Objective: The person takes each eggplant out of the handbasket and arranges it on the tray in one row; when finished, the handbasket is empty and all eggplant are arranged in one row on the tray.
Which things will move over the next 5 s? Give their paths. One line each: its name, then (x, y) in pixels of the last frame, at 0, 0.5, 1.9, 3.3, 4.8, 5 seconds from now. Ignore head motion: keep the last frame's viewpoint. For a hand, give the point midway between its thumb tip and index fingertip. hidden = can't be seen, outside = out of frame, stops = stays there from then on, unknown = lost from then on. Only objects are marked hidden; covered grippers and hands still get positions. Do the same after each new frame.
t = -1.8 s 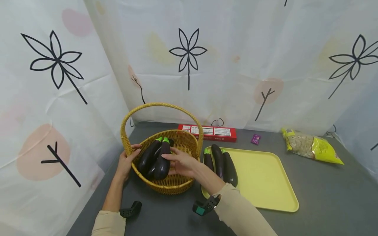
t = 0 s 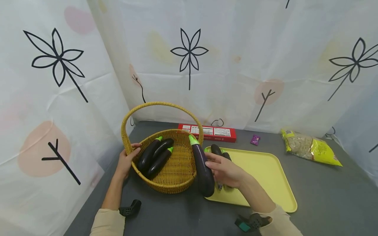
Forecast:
dark purple eggplant with green stem: (203, 168) (222, 170) (239, 169) stops
right hand: (201, 159) (221, 162) (240, 163) (245, 162) (209, 158) (196, 157)

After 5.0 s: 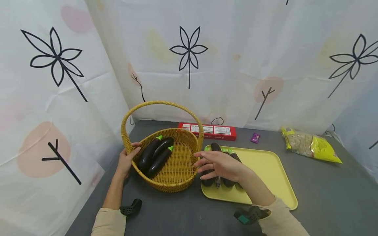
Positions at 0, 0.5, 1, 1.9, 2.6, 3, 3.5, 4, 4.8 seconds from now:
dark purple eggplant with green stem: (148, 154) (148, 154) (148, 154) (148, 155) (148, 155) (149, 153) (153, 148) (166, 153) (210, 173)
right hand: (197, 156) (173, 150) (161, 147) (152, 144) (151, 143) (152, 144) (158, 140) (167, 143) (209, 161)

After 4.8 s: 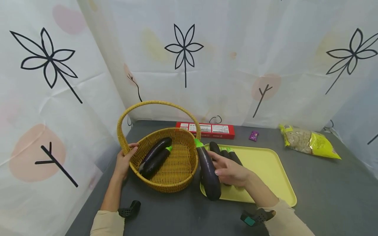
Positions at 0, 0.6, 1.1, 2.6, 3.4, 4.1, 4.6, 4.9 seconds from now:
dark purple eggplant with green stem: (209, 172) (249, 166) (253, 166) (254, 170) stops
right hand: (207, 161) (249, 160) (252, 161) (248, 164) (252, 161) (252, 151) (231, 157) (215, 160)

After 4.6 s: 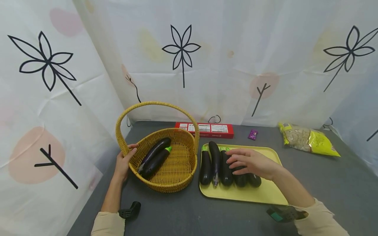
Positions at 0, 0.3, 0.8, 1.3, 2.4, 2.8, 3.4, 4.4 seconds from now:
dark purple eggplant with green stem: (155, 164) (155, 164) (155, 164) (155, 164) (155, 164) (154, 164) (157, 163) (164, 152)
right hand: (229, 156) (214, 159) (191, 158) (174, 155) (162, 153) (157, 155) (159, 156) (167, 141)

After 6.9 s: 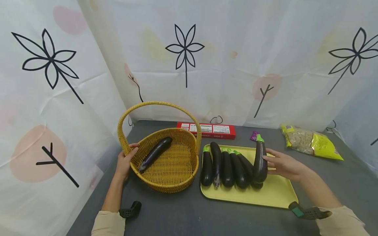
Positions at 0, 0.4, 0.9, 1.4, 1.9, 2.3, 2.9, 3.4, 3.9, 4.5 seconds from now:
dark purple eggplant with green stem: (260, 161) (267, 162) (264, 169) stops
right hand: (264, 153) (270, 154) (263, 161) (259, 161) (258, 161) (260, 160) (263, 151) (240, 153) (211, 157) (184, 153)

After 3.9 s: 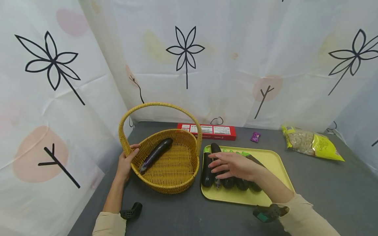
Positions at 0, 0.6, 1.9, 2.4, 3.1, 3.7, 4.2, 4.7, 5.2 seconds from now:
slender dark eggplant with purple stem: (157, 155) (157, 155) (157, 155) (156, 154) (155, 153) (155, 147) stops
right hand: (212, 157) (185, 154) (168, 148) (162, 148) (160, 146) (161, 143) (158, 143) stops

